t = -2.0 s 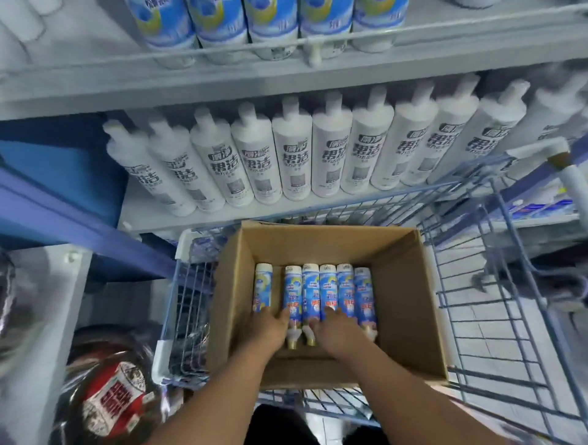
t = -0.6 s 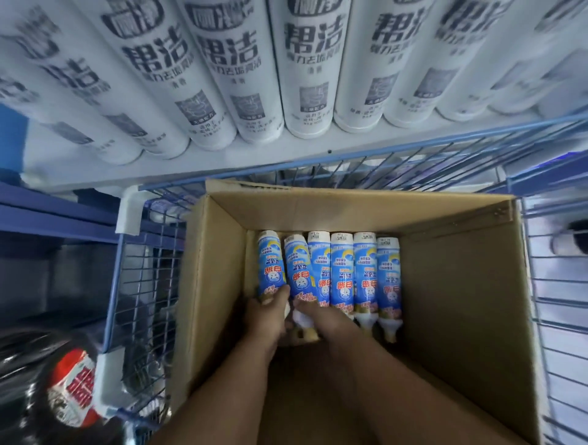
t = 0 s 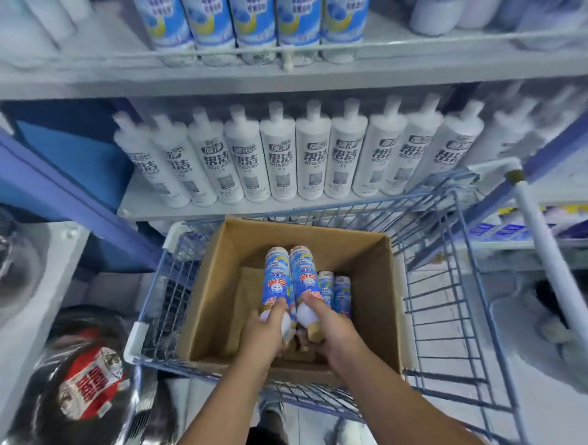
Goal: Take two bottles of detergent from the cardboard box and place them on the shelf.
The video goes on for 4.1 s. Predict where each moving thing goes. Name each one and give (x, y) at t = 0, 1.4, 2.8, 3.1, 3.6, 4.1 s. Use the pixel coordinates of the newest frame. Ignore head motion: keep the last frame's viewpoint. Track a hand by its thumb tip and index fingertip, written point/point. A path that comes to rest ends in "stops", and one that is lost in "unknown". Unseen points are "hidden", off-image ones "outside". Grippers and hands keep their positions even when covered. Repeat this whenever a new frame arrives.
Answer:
blue-label detergent bottle with yellow cap: (277, 288) (299, 84) (299, 50) (300, 44) outside outside
blue-label detergent bottle with yellow cap: (306, 286) (368, 70) (360, 39) (358, 39) outside outside
blue-label detergent bottle with yellow cap: (299, 26) (299, 26) outside outside outside outside
blue-label detergent bottle with yellow cap: (344, 24) (344, 24) outside outside outside outside
left hand: (282, 298)/(280, 314) (300, 56)/(304, 115) outside/(303, 64) outside/(307, 56) outside outside
right hand: (300, 300)/(300, 312) (383, 49)/(357, 115) outside/(352, 71) outside/(353, 62) outside outside

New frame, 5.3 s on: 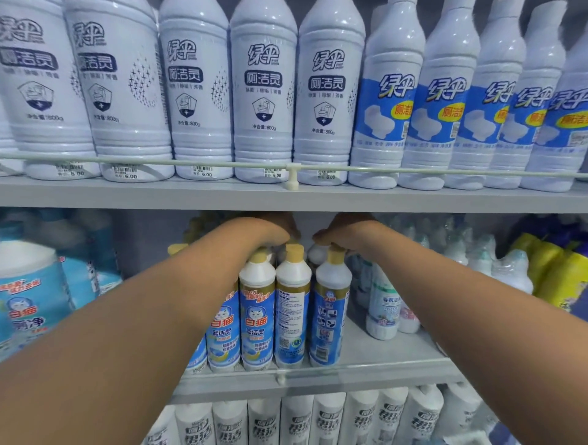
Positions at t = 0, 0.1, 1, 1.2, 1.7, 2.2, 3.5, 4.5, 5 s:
left hand: (299, 235)/(292, 239) (298, 239)/(294, 244) (308, 231)/(303, 233) (309, 246)/(297, 243) (311, 263)/(304, 246) (306, 255)/(310, 246) (308, 271)/(304, 253) (316, 265)/(299, 240) (313, 278)/(302, 239)
right hand: (315, 235)/(329, 242) (315, 235)/(332, 241) (320, 236)/(333, 238) (319, 248)/(333, 254) (329, 259)/(325, 250) (327, 263)/(344, 260) (326, 264)/(332, 253) (327, 260)/(331, 244) (335, 284)/(347, 274)

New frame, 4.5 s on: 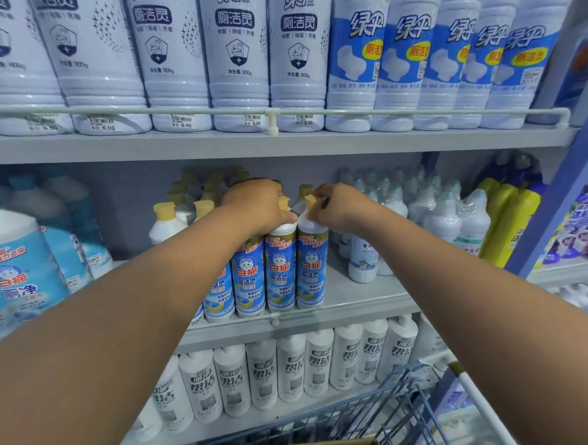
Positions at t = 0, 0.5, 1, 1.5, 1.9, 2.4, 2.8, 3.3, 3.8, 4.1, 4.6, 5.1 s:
blue-label detergent bottle with yellow cap: hidden hidden outside outside outside outside outside outside outside outside outside (295, 407)
blue-label detergent bottle with yellow cap: hidden hidden outside outside outside outside outside outside outside outside outside (340, 375)
left hand: (299, 214)/(281, 193) (297, 224)/(284, 189) (325, 388)/(301, 333) outside outside outside outside outside outside outside outside (294, 424)/outside
right hand: (309, 209)/(312, 195) (318, 228)/(328, 219) (369, 389)/(374, 328) outside outside outside unknown

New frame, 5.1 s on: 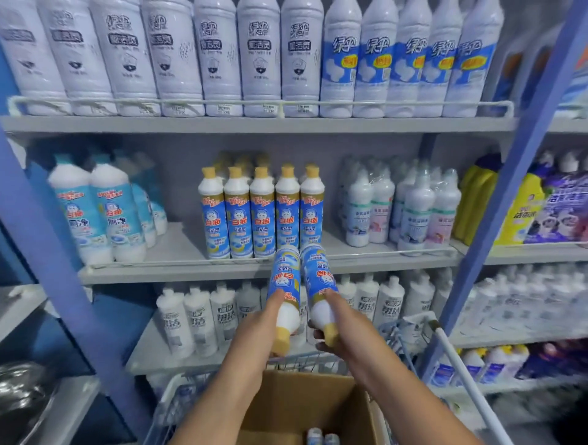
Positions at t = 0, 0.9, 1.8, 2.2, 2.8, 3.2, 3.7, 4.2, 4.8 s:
blue-label detergent bottle with yellow cap: (288, 211) (288, 205) (286, 201) (286, 199) (287, 196) (287, 196) hidden hidden hidden
blue-label detergent bottle with yellow cap: (311, 209) (311, 203) (308, 198) (307, 195) (307, 182) (307, 182) hidden hidden hidden
blue-label detergent bottle with yellow cap: (285, 294) (290, 274) (290, 265) (288, 262) (283, 239) (286, 217) stops
blue-label detergent bottle with yellow cap: (321, 289) (321, 275) (319, 267) (317, 263) (323, 241) (316, 222) (312, 217) stops
left hand: (280, 290)/(291, 314) (289, 265)/(289, 288) (288, 255)/(291, 278) (287, 251)/(290, 274) (285, 240)/(277, 230) (291, 183)/(277, 209) (295, 179)/(282, 175) (293, 177)/(298, 171) (297, 180)/(297, 171)
right hand: (326, 293)/(314, 309) (327, 275)/(316, 290) (325, 262)/(314, 278) (321, 259)/(311, 276) (319, 238)/(326, 229) (316, 197)/(320, 210) (303, 179)/(317, 192) (300, 171)/(319, 174) (306, 173)/(312, 171)

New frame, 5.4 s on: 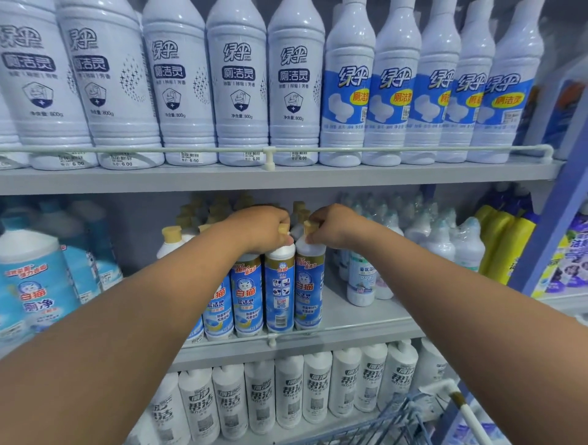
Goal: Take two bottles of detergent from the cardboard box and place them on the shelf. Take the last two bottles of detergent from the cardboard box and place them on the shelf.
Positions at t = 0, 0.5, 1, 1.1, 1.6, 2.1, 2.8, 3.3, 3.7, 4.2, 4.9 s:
left hand: (294, 239)/(285, 231) (292, 241)/(282, 235) (291, 241)/(284, 224) (294, 242)/(284, 230) (296, 243)/(281, 229) (292, 266)/(284, 224) outside/(306, 404) outside outside outside outside
right hand: (304, 236)/(310, 222) (304, 235)/(318, 232) (303, 236)/(313, 228) (303, 237)/(312, 229) (307, 239)/(313, 223) (330, 272)/(341, 245) outside/(362, 407) outside outside outside outside

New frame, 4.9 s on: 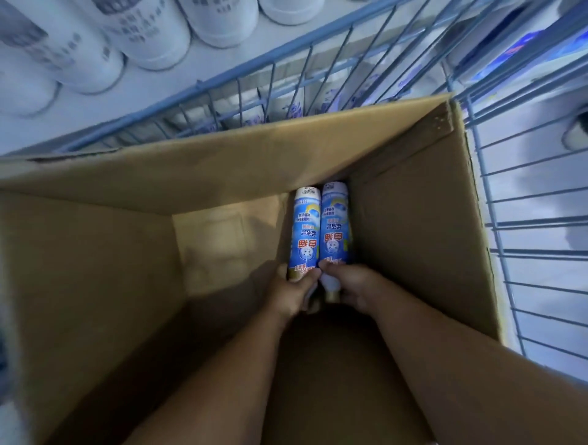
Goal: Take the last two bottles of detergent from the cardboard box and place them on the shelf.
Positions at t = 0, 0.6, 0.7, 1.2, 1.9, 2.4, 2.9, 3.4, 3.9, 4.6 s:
blue-label detergent bottle with yellow cap: (305, 240) (284, 255) (277, 262) (205, 391) hidden hidden hidden hidden hidden hidden
blue-label detergent bottle with yellow cap: (334, 235) (325, 253) (326, 259) hidden hidden hidden hidden hidden hidden hidden
left hand: (320, 271)/(306, 267) (289, 272)/(290, 286) (283, 279)/(279, 299) unknown
right hand: (317, 265)/(316, 269) (313, 265)/(319, 283) (311, 277)/(318, 293) unknown

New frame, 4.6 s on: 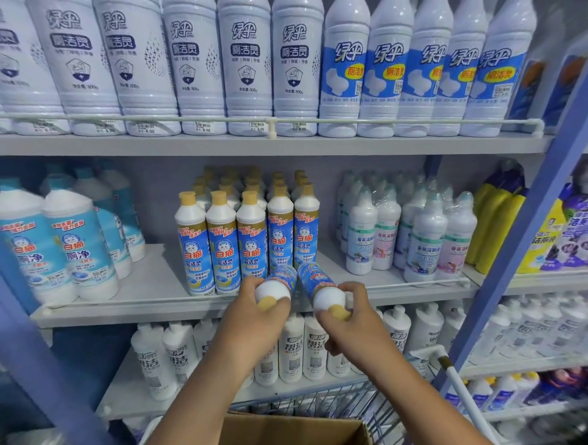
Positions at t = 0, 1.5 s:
blue-label detergent bottle with yellow cap: (277, 287) (280, 245)
blue-label detergent bottle with yellow cap: (321, 288) (307, 242)
left hand: (285, 298)/(271, 282) (281, 201)/(292, 189)
right hand: (320, 312)/(334, 290) (297, 199)/(318, 201)

